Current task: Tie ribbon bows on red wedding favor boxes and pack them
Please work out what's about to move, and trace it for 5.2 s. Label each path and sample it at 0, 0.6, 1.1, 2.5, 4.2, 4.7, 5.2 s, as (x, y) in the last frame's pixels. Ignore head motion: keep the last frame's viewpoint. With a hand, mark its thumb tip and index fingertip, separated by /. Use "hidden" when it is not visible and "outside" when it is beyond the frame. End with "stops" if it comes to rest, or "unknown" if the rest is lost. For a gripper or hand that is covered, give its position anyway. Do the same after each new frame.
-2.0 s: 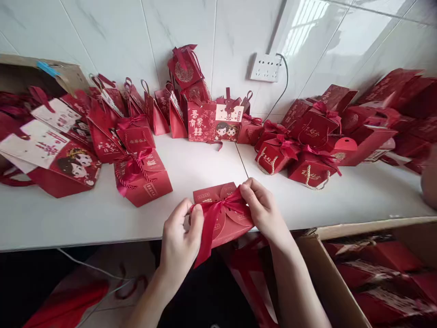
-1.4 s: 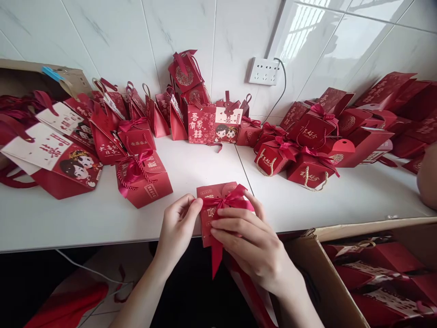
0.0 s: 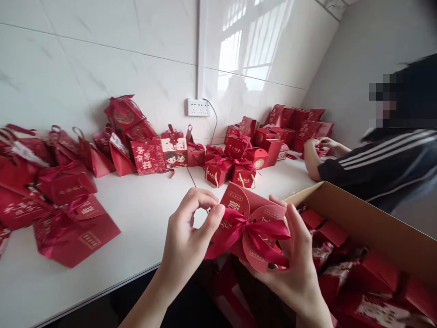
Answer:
red square favor box with ribbon: (251, 228) (344, 262) (389, 261) hidden hidden (260, 232) (260, 232)
red square favor box with ribbon and cord handles: (76, 230) (76, 230) (76, 230) (76, 230) (76, 230) (76, 230) (79, 248)
left hand: (217, 203)/(217, 210) (400, 299)/(408, 314) outside (274, 241)/(270, 251) (266, 249)/(267, 241) outside (5, 248)/(30, 241)
right hand: (248, 251)/(288, 207) (350, 280)/outside (397, 275)/outside unknown

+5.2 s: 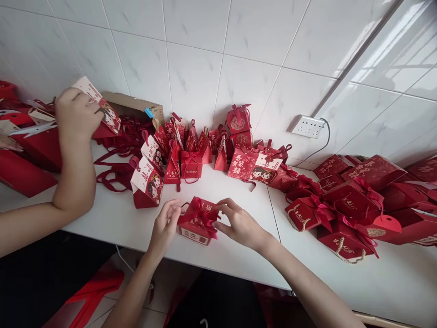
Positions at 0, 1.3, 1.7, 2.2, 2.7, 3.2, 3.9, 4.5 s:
red square favor box with ribbon and cord handles: (199, 221) (211, 224) (214, 225) (229, 227) (231, 235) (247, 237) (253, 232) (229, 224)
left hand: (178, 206)/(181, 202) (194, 233)/(187, 249) (216, 215)/(215, 209) (210, 234)/(203, 228) (198, 203)/(197, 215) (186, 173)/(195, 181) (201, 168)/(204, 175) (223, 213)/(222, 213)
right hand: (215, 223)/(212, 215) (225, 229)/(232, 242) (231, 230)/(237, 243) (270, 216)/(270, 229) (290, 206)/(287, 216) (332, 200)/(313, 199) (295, 264)/(275, 263) (241, 222)/(235, 216)

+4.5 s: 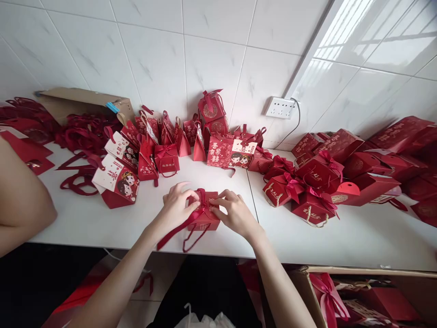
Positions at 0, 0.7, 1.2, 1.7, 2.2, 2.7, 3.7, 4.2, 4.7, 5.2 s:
left hand: (197, 202)/(197, 202) (199, 203)/(200, 208) (201, 202)/(203, 206) (203, 200)/(205, 204) (204, 201)/(205, 206) (206, 203)/(209, 202) (172, 169)/(179, 173) (190, 155)/(198, 158) (201, 150)/(195, 161) (198, 139)/(197, 155)
right hand: (214, 208)/(209, 203) (211, 208)/(207, 207) (207, 199)/(204, 191) (202, 188)/(200, 198) (218, 202)/(214, 208) (215, 202)/(213, 205) (263, 194)/(258, 200) (237, 164)/(236, 168) (218, 154)/(220, 157) (219, 156)/(223, 164)

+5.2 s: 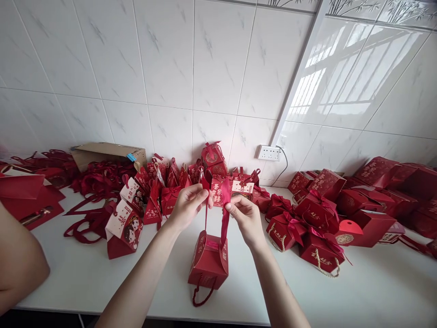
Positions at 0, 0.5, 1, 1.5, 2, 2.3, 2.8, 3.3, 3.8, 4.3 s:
left hand: (210, 191)/(207, 202) (200, 188)/(199, 198) (212, 191)/(204, 202) (228, 199)/(220, 201) (221, 207)/(222, 214) (222, 200)/(218, 214) (212, 195)/(215, 205) (215, 209)/(220, 218) (212, 220)/(219, 227) (192, 210)/(198, 211)
right hand: (225, 203)/(228, 209) (227, 208)/(228, 211) (230, 205)/(229, 207) (222, 206)/(227, 207) (220, 204)/(225, 206) (220, 202)/(226, 205) (210, 223)/(206, 226) (218, 216)/(223, 212) (221, 219)/(220, 208) (248, 218)/(254, 214)

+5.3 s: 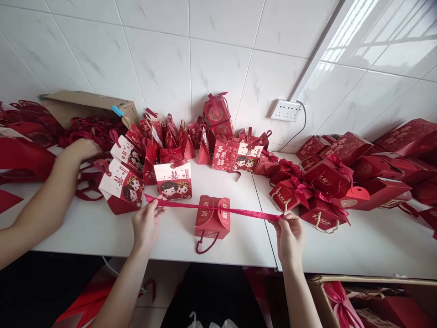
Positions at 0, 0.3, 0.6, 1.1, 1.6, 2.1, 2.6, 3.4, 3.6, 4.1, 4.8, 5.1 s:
red square favor box with ribbon and cord handles: (212, 218) (212, 218) (215, 219) (215, 218) (217, 219) (216, 220) (217, 219) (226, 237) (225, 236) (226, 237) stops
left hand: (159, 200)/(160, 197) (157, 203)/(158, 201) (164, 205)/(157, 193) (203, 210)/(193, 221) (201, 212)/(190, 222) (199, 214)/(187, 222) (203, 215)/(197, 225) (210, 235)/(197, 247) (209, 235)/(196, 247) (210, 232)/(205, 241) (219, 229)/(218, 237) (224, 222)/(224, 226)
right hand: (278, 217)/(285, 219) (277, 219)/(283, 222) (267, 215)/(273, 211) (228, 208)/(234, 222) (235, 208)/(239, 221) (236, 213)/(240, 224) (232, 217)/(233, 227) (246, 235)/(252, 245) (247, 236)/(251, 245) (227, 231)/(222, 234) (230, 230)/(225, 228) (231, 229)/(230, 226)

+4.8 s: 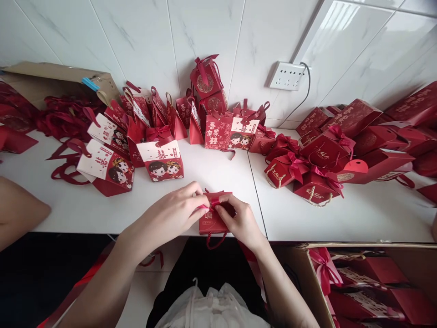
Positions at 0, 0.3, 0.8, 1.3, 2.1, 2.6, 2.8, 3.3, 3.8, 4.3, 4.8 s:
left hand: (205, 206)/(204, 214) (209, 199)/(211, 203) (221, 196)/(223, 200) (222, 190)/(221, 190) (220, 208)/(222, 210) (219, 197)/(221, 213) (218, 196)/(223, 211) (214, 202)/(213, 210) (212, 210)/(211, 218) (207, 208)/(205, 218) (206, 206)/(204, 215)
right hand: (217, 206)/(213, 205) (219, 206)/(218, 203) (218, 206)/(216, 209) (220, 208)/(226, 214) (227, 206)/(230, 212) (229, 204)/(225, 203) (226, 212)/(224, 209) (239, 211)/(228, 211) (243, 218)/(229, 216) (245, 218)/(240, 218) (231, 209)/(240, 222)

